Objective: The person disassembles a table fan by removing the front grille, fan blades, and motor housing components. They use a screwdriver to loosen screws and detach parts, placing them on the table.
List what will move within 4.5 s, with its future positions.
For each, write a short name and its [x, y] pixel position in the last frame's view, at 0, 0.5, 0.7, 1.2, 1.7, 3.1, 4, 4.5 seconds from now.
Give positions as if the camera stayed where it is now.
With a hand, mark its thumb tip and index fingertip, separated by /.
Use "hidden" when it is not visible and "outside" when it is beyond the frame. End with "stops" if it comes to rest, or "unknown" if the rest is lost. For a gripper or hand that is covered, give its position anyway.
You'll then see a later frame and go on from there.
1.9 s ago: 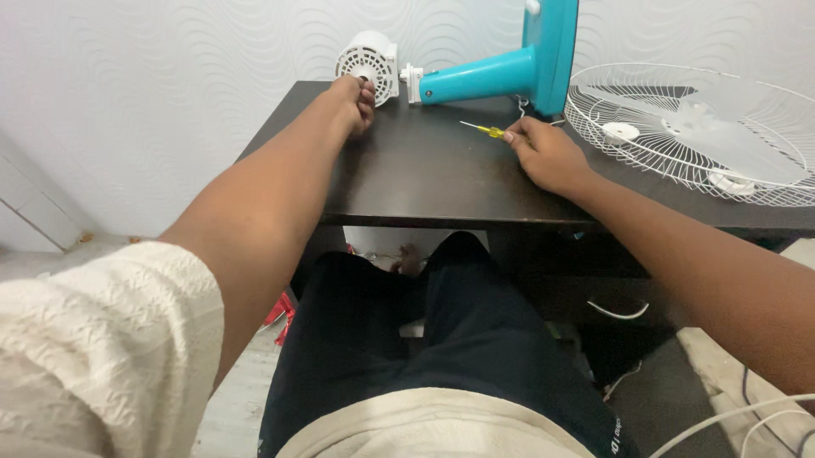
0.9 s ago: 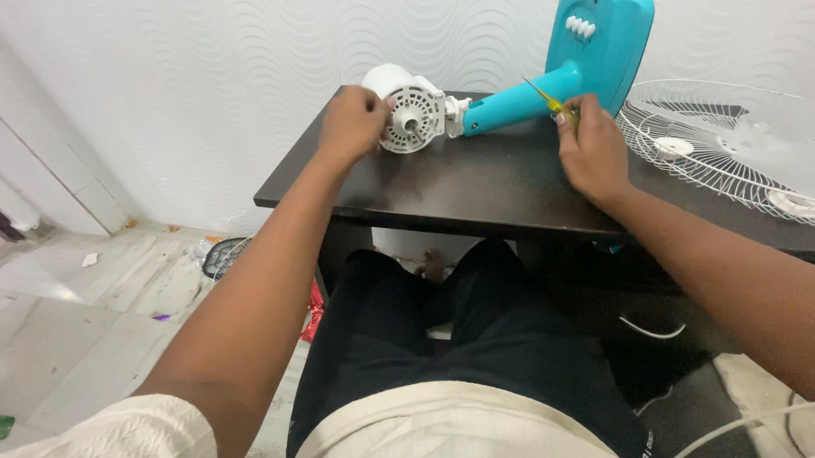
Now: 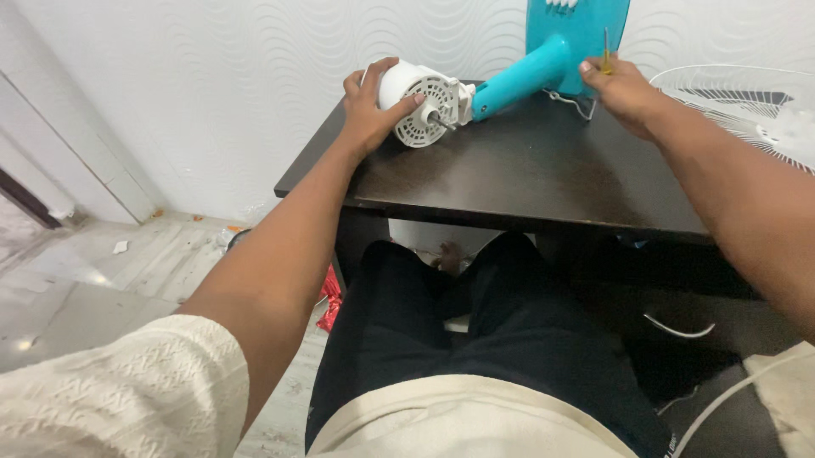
teal table fan body with white motor: [512, 83] [507, 83] [512, 85] [513, 83] [519, 83] [531, 67] [521, 80] [522, 77]
small yellow screwdriver: [607, 64] [641, 121] [633, 125] [532, 120] [471, 117] [470, 103] [469, 119] [471, 117]
right hand: [581, 66]/[584, 63] [658, 137]/[666, 131] [653, 143]/[656, 136] [507, 126]/[523, 124] [474, 115]/[471, 123] [455, 80]/[452, 92] [475, 121]/[472, 122] [476, 117]/[471, 119]

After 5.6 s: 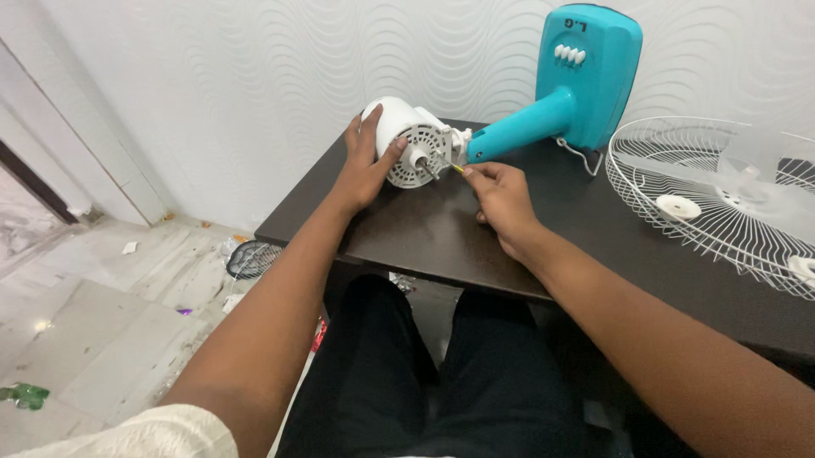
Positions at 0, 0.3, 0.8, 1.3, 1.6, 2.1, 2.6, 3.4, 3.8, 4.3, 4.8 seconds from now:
left hand: [401, 140]/[377, 106] [402, 137]/[375, 105] [412, 138]/[383, 106] [411, 126]/[392, 106] [394, 112]/[372, 99] [396, 112]/[375, 99] [394, 112]/[373, 98] [397, 117]/[375, 99] [421, 147]/[372, 95] [417, 149]/[372, 96] [416, 152]/[376, 98]
right hand: [466, 169]/[458, 174] [459, 165]/[453, 167] [463, 166]/[460, 162] [461, 178]/[457, 160] [459, 169]/[464, 173] [458, 174]/[461, 160] [460, 164]/[466, 170] [465, 170]/[466, 164] [460, 168]/[458, 161] [469, 148]/[461, 161] [476, 176]/[461, 162]

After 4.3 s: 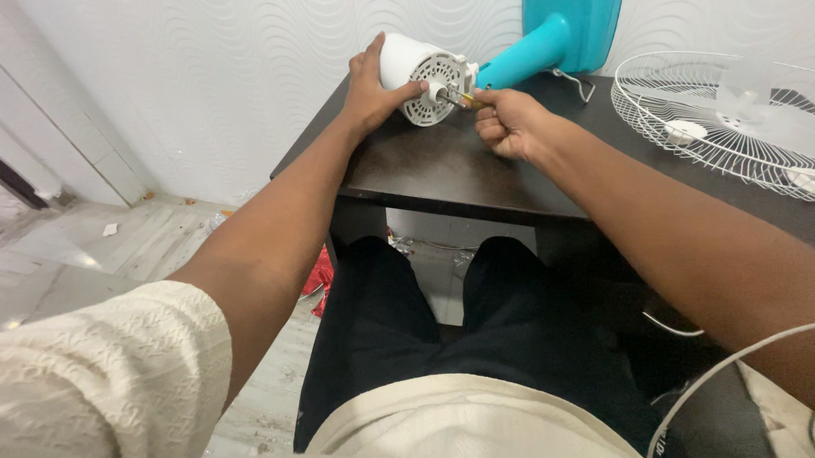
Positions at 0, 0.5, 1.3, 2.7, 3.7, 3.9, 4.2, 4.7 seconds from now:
teal table fan body with white motor: [522, 57] [523, 62] [535, 68] stops
small yellow screwdriver: [471, 100] [461, 94] [467, 101] [492, 104] stops
left hand: [422, 89]/[375, 36] [421, 92]/[379, 37] [421, 97]/[385, 40] [476, 93]/[496, 99] [482, 98]/[497, 102] stops
right hand: [474, 88]/[466, 100] [482, 112]/[467, 99] [468, 111]/[468, 102] [489, 97]/[497, 80] [500, 106]/[505, 107] [501, 106]/[505, 108] [499, 105]/[503, 108] [491, 110]/[500, 107]

